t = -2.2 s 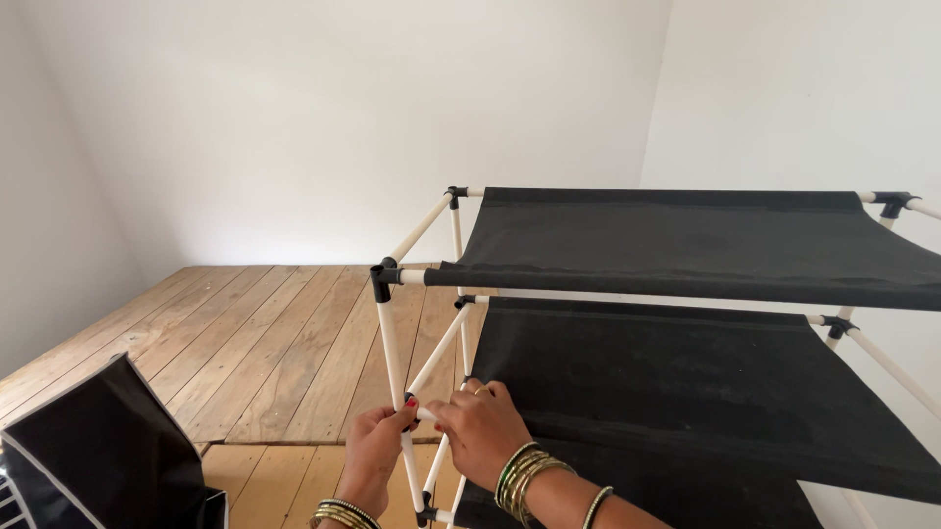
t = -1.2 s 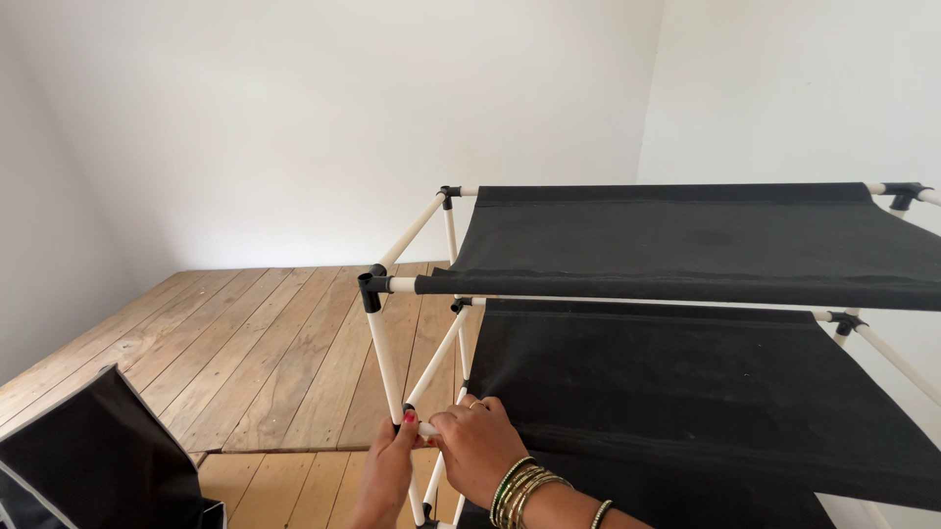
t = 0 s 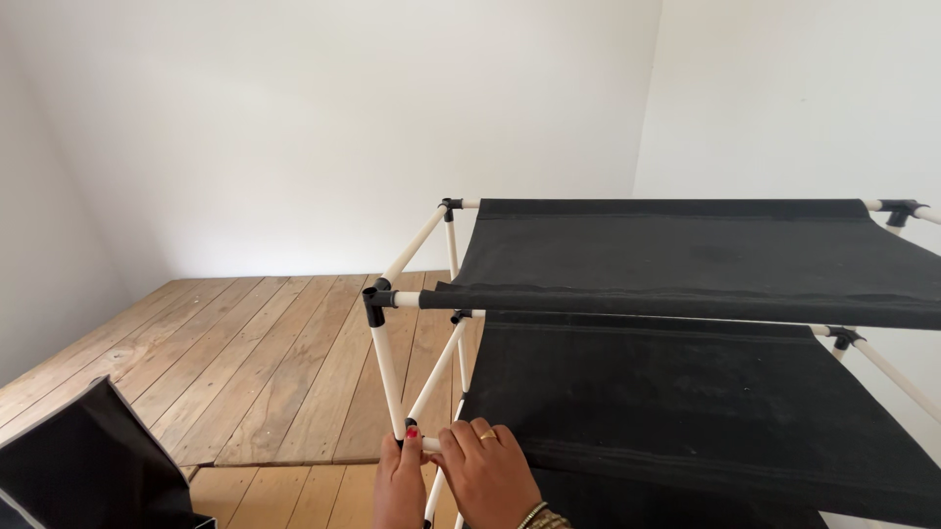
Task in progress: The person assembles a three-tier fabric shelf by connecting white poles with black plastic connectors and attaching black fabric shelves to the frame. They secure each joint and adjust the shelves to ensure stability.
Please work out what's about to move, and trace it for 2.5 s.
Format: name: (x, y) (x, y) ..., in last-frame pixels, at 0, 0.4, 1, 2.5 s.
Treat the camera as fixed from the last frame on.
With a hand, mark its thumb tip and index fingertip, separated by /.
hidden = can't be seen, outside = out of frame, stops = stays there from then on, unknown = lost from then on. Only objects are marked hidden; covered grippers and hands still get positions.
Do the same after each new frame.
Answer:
left hand: (412, 431)/(419, 444) (414, 430)/(420, 445) (416, 430)/(419, 440) (413, 405)/(436, 408)
right hand: (430, 458)/(449, 439) (433, 455)/(461, 449) (440, 454)/(464, 455) (426, 450)/(446, 457)

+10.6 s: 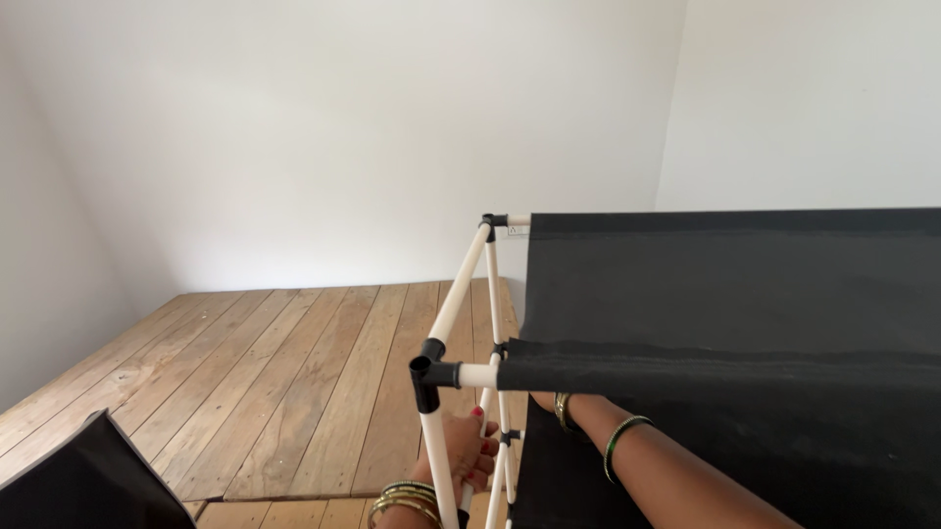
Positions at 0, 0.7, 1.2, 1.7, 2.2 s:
black fabric shelf rack with white poles: (713, 404) (744, 421) (732, 408) (736, 406) (744, 410)
left hand: (477, 411)/(493, 431) (470, 407)/(484, 427) (467, 402)/(483, 424) (452, 424)/(461, 435) (415, 448)/(445, 451)
right hand: (512, 364)/(517, 368) (500, 379)/(513, 369) (481, 407)/(496, 399) (477, 439)/(488, 444) (478, 481)/(508, 520)

